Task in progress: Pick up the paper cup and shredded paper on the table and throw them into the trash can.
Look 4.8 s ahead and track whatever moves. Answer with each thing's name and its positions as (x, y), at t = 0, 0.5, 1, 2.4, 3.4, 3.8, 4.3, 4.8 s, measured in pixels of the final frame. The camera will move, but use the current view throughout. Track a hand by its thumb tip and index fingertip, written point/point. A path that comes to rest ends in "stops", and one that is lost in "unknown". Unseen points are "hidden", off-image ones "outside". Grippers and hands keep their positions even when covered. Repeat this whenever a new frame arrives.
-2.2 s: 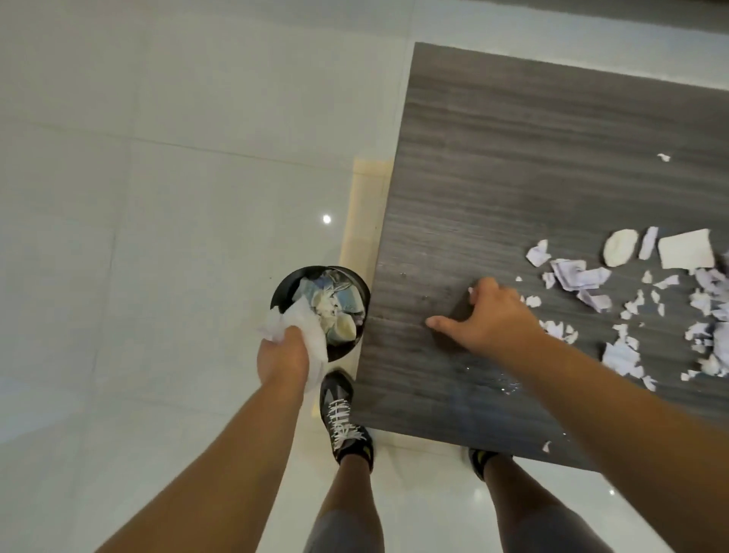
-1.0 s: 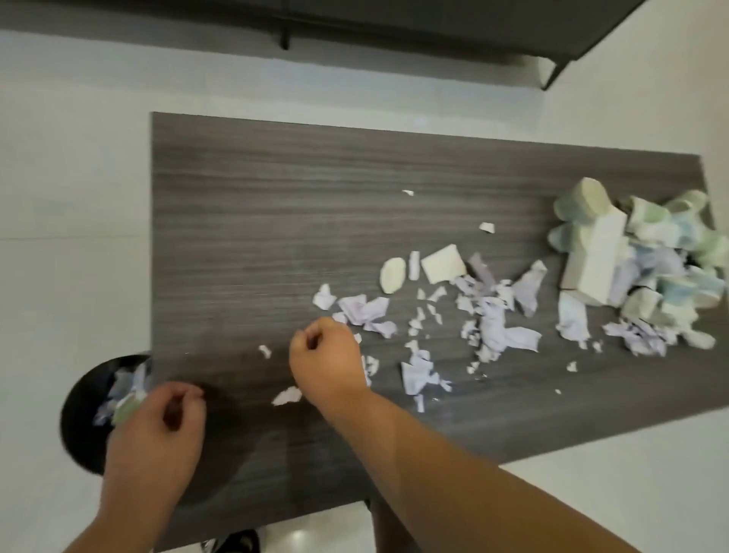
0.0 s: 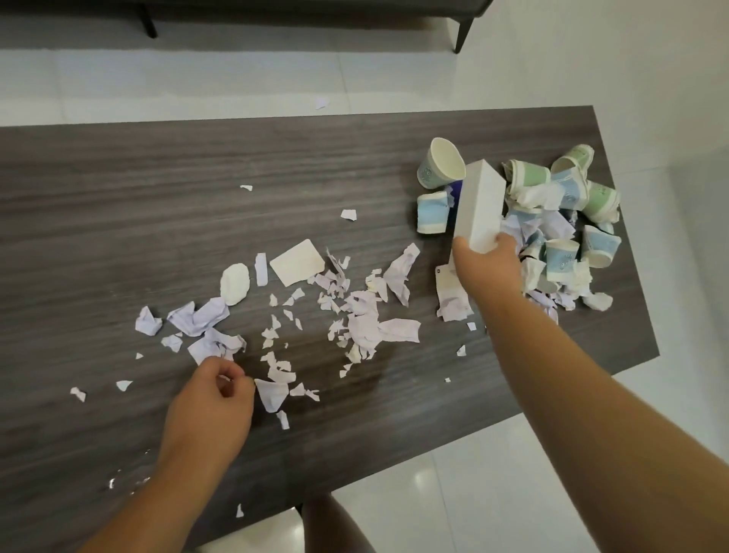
white cardboard box: (478, 212) (362, 318) outside outside outside stops
pale teal paper cup: (441, 164) (441, 164) (441, 164) (441, 164) (441, 164) (441, 164) (434, 150) (273, 313)
left hand: (239, 377)/(244, 380) (190, 390)/(198, 397) outside outside (13, 492)/(12, 478) (215, 389)/(208, 392) (194, 393)/(194, 378) (308, 324)/(270, 284)
right hand: (460, 239)/(492, 237) (391, 352)/(379, 336) (51, 446)/(64, 468) (2, 458)/(25, 392) (65, 389)/(80, 405) (426, 230)/(432, 216) (422, 161)/(442, 162) (379, 186)/(393, 168)

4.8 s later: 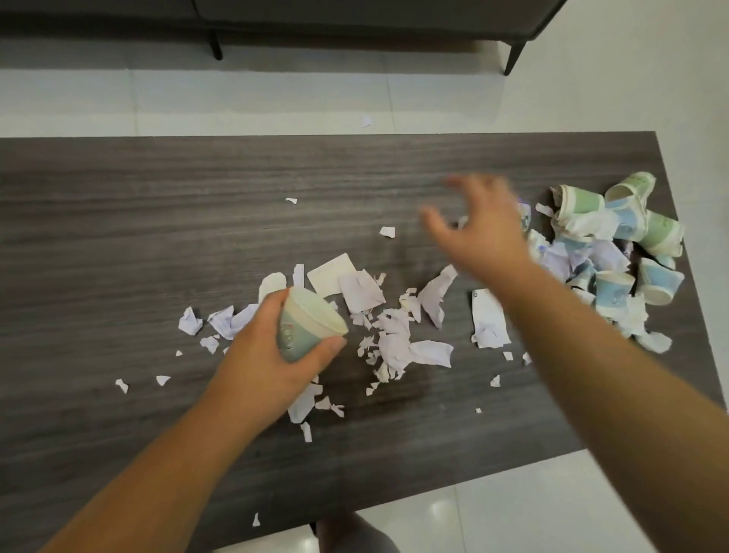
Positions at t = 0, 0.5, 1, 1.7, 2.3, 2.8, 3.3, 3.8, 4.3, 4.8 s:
pale teal paper cup: (308, 325) (231, 379) (66, 428) (18, 439) (25, 447) stops
flattened blue paper cup: (463, 244) (454, 252) (253, 402) outside (46, 467) stops
crushed blue cup bunched with paper scraps: (613, 292) (613, 292) (613, 292) (613, 292) (613, 292) (613, 292) (613, 292) (563, 284) (498, 296) (288, 351)
left hand: (341, 340)/(307, 296) (248, 388)/(232, 360) outside/(2, 412) outside outside (65, 502)/(70, 487) (245, 419)/(231, 433) (259, 409)/(221, 422) (258, 410)/(230, 430) (172, 421)/(191, 416)
right hand: (422, 206)/(437, 189) (441, 240)/(450, 252) (221, 343)/(234, 368) outside outside (301, 416)/(294, 411) (609, 272)/(662, 275) (530, 300)/(566, 294) (483, 324)/(501, 298) (270, 396)/(275, 349)

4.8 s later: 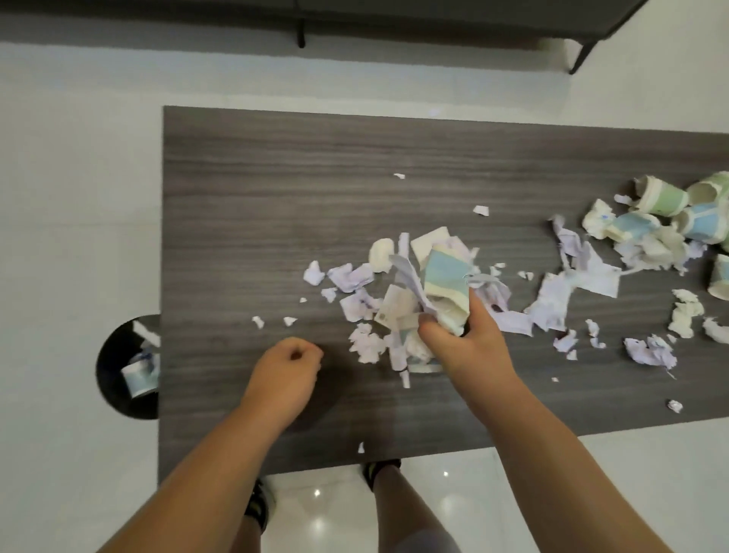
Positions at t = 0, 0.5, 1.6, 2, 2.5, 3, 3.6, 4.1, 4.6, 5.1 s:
crushed blue cup bunched with paper scraps: (442, 290) (176, 325) (187, 380) (171, 379) (146, 377) stops
green paper cup with thick rim: (662, 196) (662, 196) (662, 196) (662, 196) (662, 196) (662, 196) (643, 202) (549, 241) stops
green paper cup: outside outside outside outside outside outside (667, 231) (594, 235) stops
dented green paper cup: (711, 188) (711, 188) (711, 188) (711, 188) (711, 188) (711, 188) (670, 177) (557, 196) stops
crumpled blue cup with white paper: (632, 226) (632, 226) (632, 226) (632, 226) (632, 226) (632, 226) (623, 232) (577, 275) stops
squashed blue cup stuffed with paper: (703, 222) (703, 222) (703, 222) (703, 222) (703, 222) (703, 222) (668, 237) (644, 250) (616, 264) (616, 264)
small white paper wad: (716, 331) (716, 331) (716, 331) (716, 331) (716, 331) (716, 331) (716, 331) (716, 331) (717, 331) (693, 328)
left hand: (314, 349)/(326, 348) (160, 401)/(173, 404) (54, 460)/(61, 451) (38, 444)/(50, 433) (283, 373)/(288, 377) (467, 318)/(474, 322) (505, 291)/(523, 291) (513, 297)/(532, 288) (494, 312)/(502, 303) (524, 341)/(539, 333)
right hand: (422, 325)/(424, 290) (157, 380)/(154, 333) (149, 377)/(165, 348) (86, 389)/(100, 386) (450, 331)/(435, 327) outside (680, 174)/(682, 176) (624, 202)/(633, 171) outside outside/(717, 326)

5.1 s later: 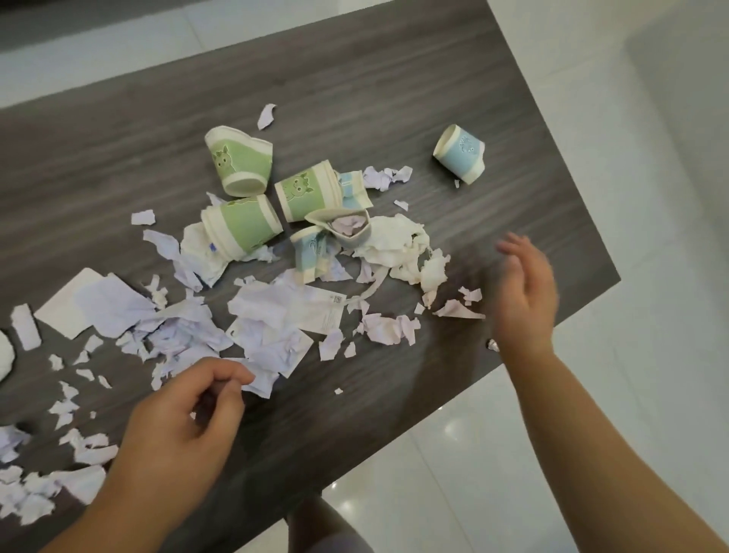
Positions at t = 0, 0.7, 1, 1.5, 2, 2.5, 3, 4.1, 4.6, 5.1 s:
blue paper cup: (460, 154) (460, 154) (446, 151) (413, 225) (132, 335) outside outside hidden hidden hidden
green paper cup with thick rim: (243, 226) (243, 226) (243, 226) (264, 217) (135, 308) outside outside hidden outside outside
crumpled paper scraps: (391, 328) (365, 320) (379, 311) stops
small white paper wad: (487, 247) (446, 263) (427, 270) stops
left hand: (232, 392)/(246, 372) (247, 388)/(261, 372) (236, 340)/(247, 333) (276, 245)/(257, 165) (107, 295)/(115, 268) outside outside unknown
right hand: (512, 260)/(493, 243) (396, 267)/(397, 238) (431, 177)/(453, 120) (395, 227)/(428, 191) (218, 282)/(233, 272) outside outside outside outside (155, 192)/(188, 162)

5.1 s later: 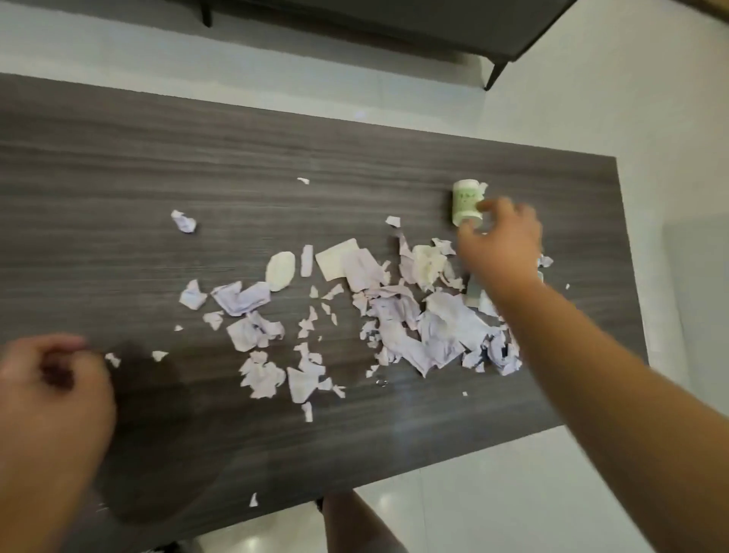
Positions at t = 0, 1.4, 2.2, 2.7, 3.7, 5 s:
green paper cup: hidden (257, 370) outside (15, 418) hidden hidden
dented green paper cup: (468, 203) (468, 203) (468, 203) (468, 203) (468, 203) (340, 378)
squashed blue cup stuffed with paper: hidden (274, 406) outside hidden hidden hidden
left hand: (89, 359)/(85, 352) (267, 315)/(305, 334) outside (50, 393)/(21, 405) (164, 369)/(177, 366) (386, 340)/(368, 329)
right hand: (464, 221)/(477, 210) (235, 365)/(225, 295) (5, 413)/(102, 336) outside/(87, 341) (310, 250)/(301, 243) (455, 274)/(477, 259)

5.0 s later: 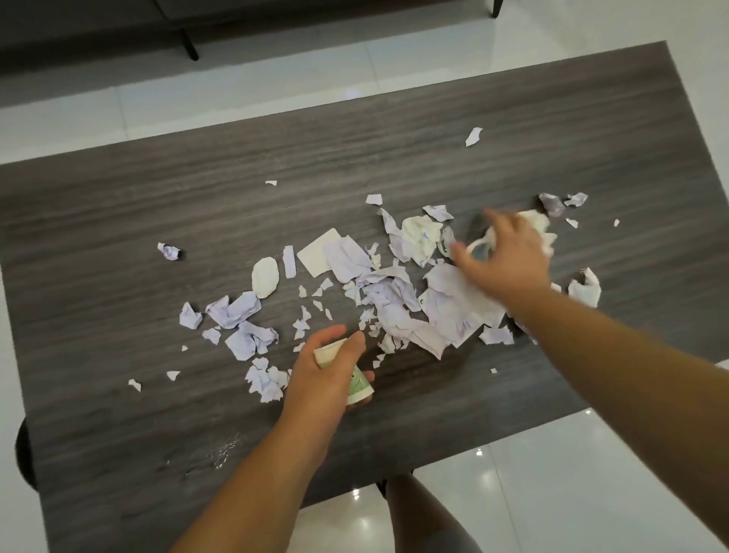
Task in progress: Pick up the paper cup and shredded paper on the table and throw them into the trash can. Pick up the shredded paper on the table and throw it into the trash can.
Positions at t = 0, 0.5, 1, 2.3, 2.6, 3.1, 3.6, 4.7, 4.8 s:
dented green paper cup: (345, 373) (262, 402) outside (71, 458) (71, 458) (71, 458) (71, 458) hidden hidden
crumpled blue cup with white paper: (484, 245) (372, 297) (59, 402) outside outside outside (67, 421) outside outside
left hand: (361, 330)/(348, 321) (273, 357)/(273, 348) outside outside outside outside/(12, 469) (83, 408)/(65, 425) (23, 466)/(29, 454) (101, 445)/(108, 436)
right hand: (451, 242)/(482, 218) (354, 294)/(358, 273) (60, 403)/(74, 389) outside outside outside (40, 420)/(100, 372) (108, 375)/(141, 357) (167, 361)/(184, 354)

